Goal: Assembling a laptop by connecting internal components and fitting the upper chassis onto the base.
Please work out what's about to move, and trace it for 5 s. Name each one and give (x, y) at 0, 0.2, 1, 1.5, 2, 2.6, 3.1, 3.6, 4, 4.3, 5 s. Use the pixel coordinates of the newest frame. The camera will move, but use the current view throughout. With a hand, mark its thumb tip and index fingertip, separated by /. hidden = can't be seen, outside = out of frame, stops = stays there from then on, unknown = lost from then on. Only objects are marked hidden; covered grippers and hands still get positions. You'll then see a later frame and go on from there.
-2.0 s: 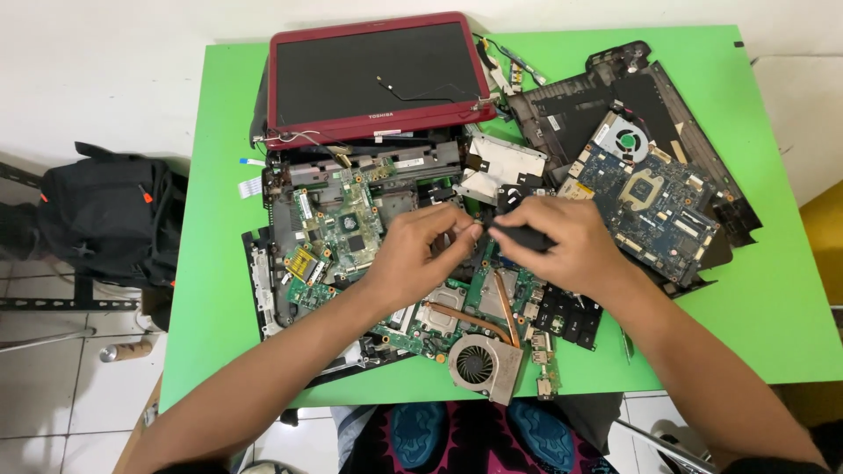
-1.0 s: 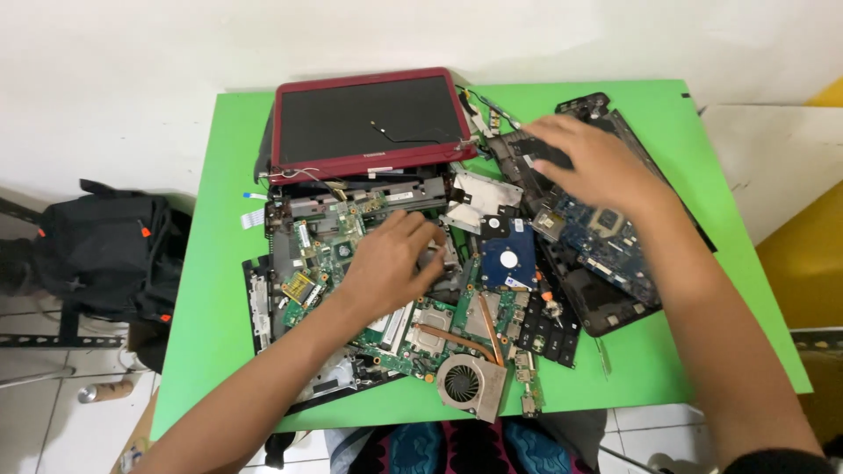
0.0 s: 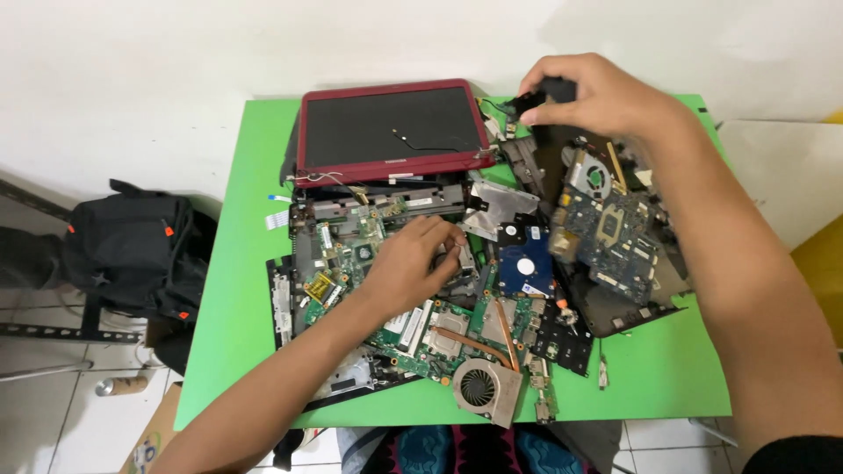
black laptop upper chassis panel: (599, 191) (580, 161) (502, 67) (496, 145) (487, 160) (503, 171) (492, 159) (456, 186) (463, 182) (472, 185) (464, 184)
small black cleaning pad: (558, 90) (614, 59) (729, 49) (610, 164) (612, 194) (602, 201) (594, 207) (548, 226) (522, 239) (514, 242) (507, 253)
blue motherboard with green-label fan: (610, 233) (612, 229) (612, 214) stops
left hand: (454, 253)/(463, 245) (453, 251)/(461, 244) (377, 196)/(398, 170) (398, 233)/(377, 179) (407, 250)/(402, 209) (421, 246)/(425, 227) (419, 250)/(425, 231) (442, 286)/(439, 242) (430, 268)/(432, 227) stops
right hand: (524, 119)/(523, 103) (567, 91)/(555, 61) outside/(690, 20) (581, 145)/(591, 143) (585, 182)/(584, 178) (578, 187)/(574, 183) (575, 195)/(573, 187) (541, 231)/(537, 203) (506, 234)/(496, 216) (498, 241)/(491, 223) (490, 262)/(480, 243)

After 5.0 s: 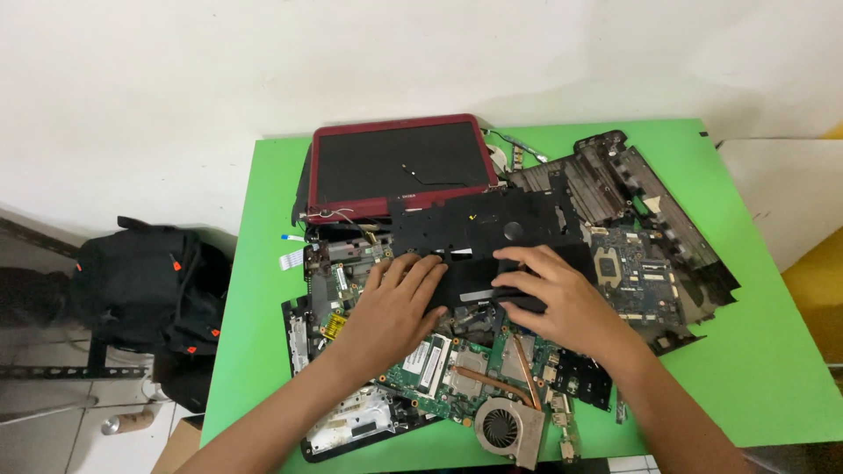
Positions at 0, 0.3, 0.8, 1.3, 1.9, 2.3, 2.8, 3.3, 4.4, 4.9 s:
black laptop upper chassis panel: (485, 248) (483, 250) (476, 249) (491, 263) (453, 277) (450, 295) (445, 304) stops
small black cleaning pad: (520, 292) (552, 273) (590, 242) (617, 246) (563, 280) (570, 276) (573, 259) (557, 272) (556, 287) (560, 305)
left hand: (444, 311)/(443, 268) (445, 311)/(444, 268) (435, 312)/(441, 278) (433, 332)/(440, 300) (396, 321)/(417, 281) (397, 314)/(403, 292) (450, 337)/(464, 306) (457, 339)/(465, 309) stops
right hand: (504, 301)/(493, 283) (531, 270)/(529, 256) (577, 229)/(564, 225) (616, 218)/(602, 213) (548, 250)/(537, 242) (557, 249)/(543, 245) (556, 257)/(558, 231) (546, 275)/(543, 254) (534, 285)/(536, 278) (542, 311)/(537, 302)

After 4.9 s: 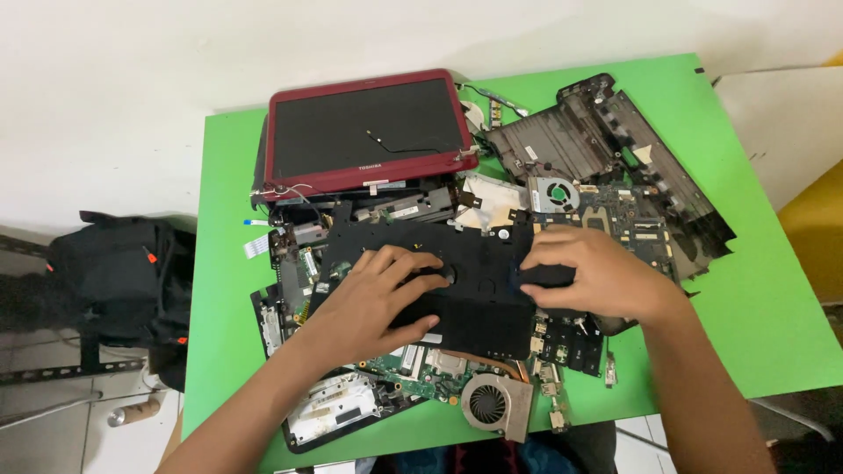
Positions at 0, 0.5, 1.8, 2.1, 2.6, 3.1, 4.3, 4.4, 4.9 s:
small black cleaning pad: (545, 276) (547, 295) (531, 222) (522, 263) (518, 276) (510, 245) (507, 246) (508, 242) (501, 255)
right hand: (527, 284)/(522, 274) (530, 307)/(522, 298) (516, 234)/(514, 215) (508, 274)/(500, 264) (501, 289)/(496, 281) (491, 250)/(491, 237) (488, 250)/(486, 235) (488, 242)/(488, 229) (481, 258)/(480, 245)

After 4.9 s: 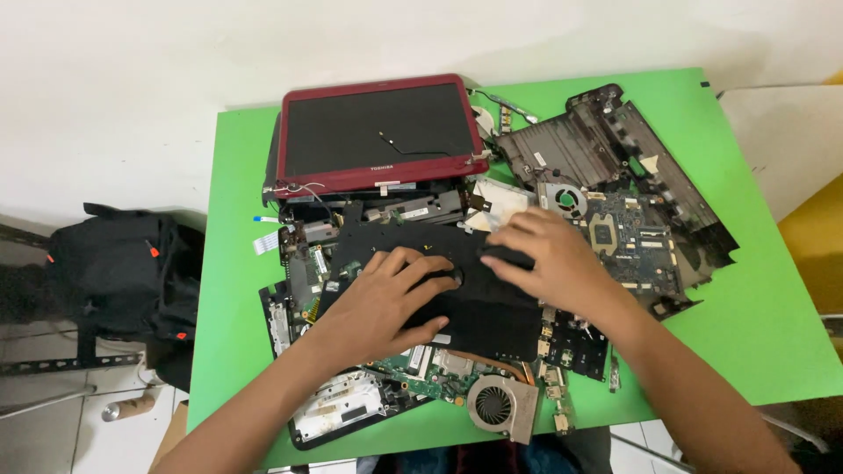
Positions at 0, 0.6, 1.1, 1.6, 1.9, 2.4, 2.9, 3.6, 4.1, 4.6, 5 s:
black laptop upper chassis panel: (437, 286) (437, 287) (434, 288) (465, 298) stops
small black cleaning pad: (508, 258) (502, 261) (506, 255) (538, 234) (524, 243) (511, 261) (496, 308) (501, 307) (525, 255) (533, 254) (540, 301)
left hand: (448, 321)/(453, 289) (447, 323)/(451, 289) (428, 360)/(432, 277) (467, 369)/(460, 314) (462, 352)/(460, 305) (451, 339)/(445, 270) stops
right hand: (489, 261)/(487, 247) (482, 265)/(484, 249) (488, 258)/(487, 245) (519, 233)/(516, 222) (503, 243)/(503, 233) (491, 263)/(493, 252) (475, 312)/(477, 301) (483, 314)/(481, 307) (511, 262)/(513, 251) (521, 262)/(516, 248) (532, 312)/(505, 295)

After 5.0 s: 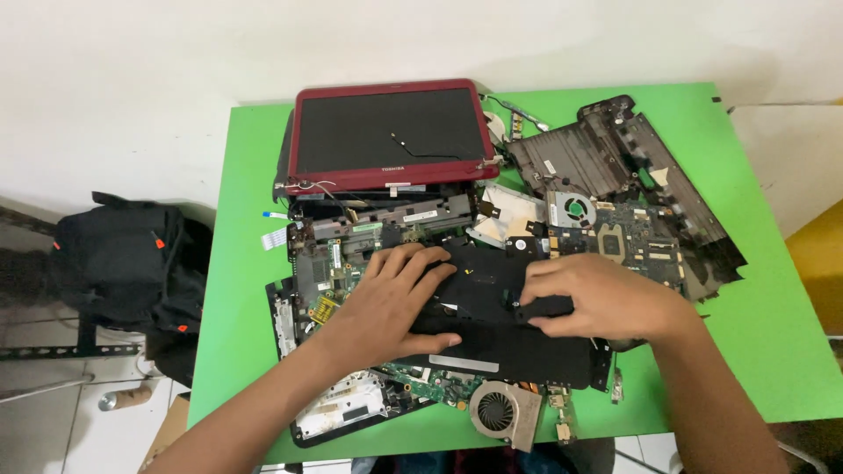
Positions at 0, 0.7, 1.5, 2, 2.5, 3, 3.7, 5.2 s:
black laptop upper chassis panel: (476, 307) (479, 309) (479, 309) (497, 317) (497, 319) (493, 318) (496, 317) (488, 305)
small black cleaning pad: (545, 308) (514, 271) (512, 275) (517, 277) (517, 266) (504, 295) (511, 271) (485, 264)
left hand: (457, 341)/(453, 274) (462, 344)/(457, 275) (437, 385)/(446, 258) (454, 388)/(465, 270) (460, 369)/(461, 271) (461, 366)/(463, 269) (461, 367)/(461, 272) (440, 331)/(420, 250)
right hand: (537, 319)/(511, 301) (497, 271)/(495, 263) (492, 273)/(490, 263) (503, 276)/(498, 268) (500, 264)/(501, 256) (485, 299)/(486, 290) (491, 271)/(493, 260) (465, 262)/(469, 254)

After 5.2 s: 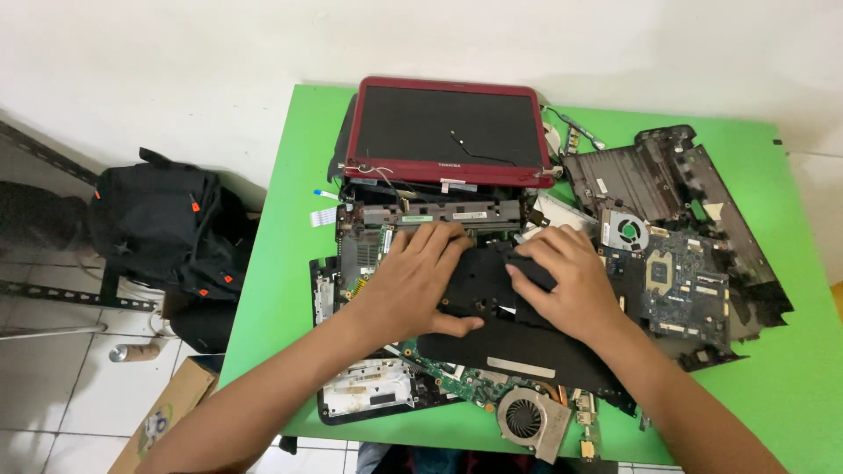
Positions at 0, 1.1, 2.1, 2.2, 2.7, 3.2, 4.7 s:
small black cleaning pad: (531, 271) (520, 289) (521, 290) (521, 290) (527, 281) (530, 277) (523, 291)
right hand: (511, 267)/(516, 260) (500, 288)/(500, 280) (501, 290)/(500, 279) (502, 291)/(501, 280) (504, 279)/(508, 269) (507, 273)/(510, 262) (501, 285)/(501, 273)

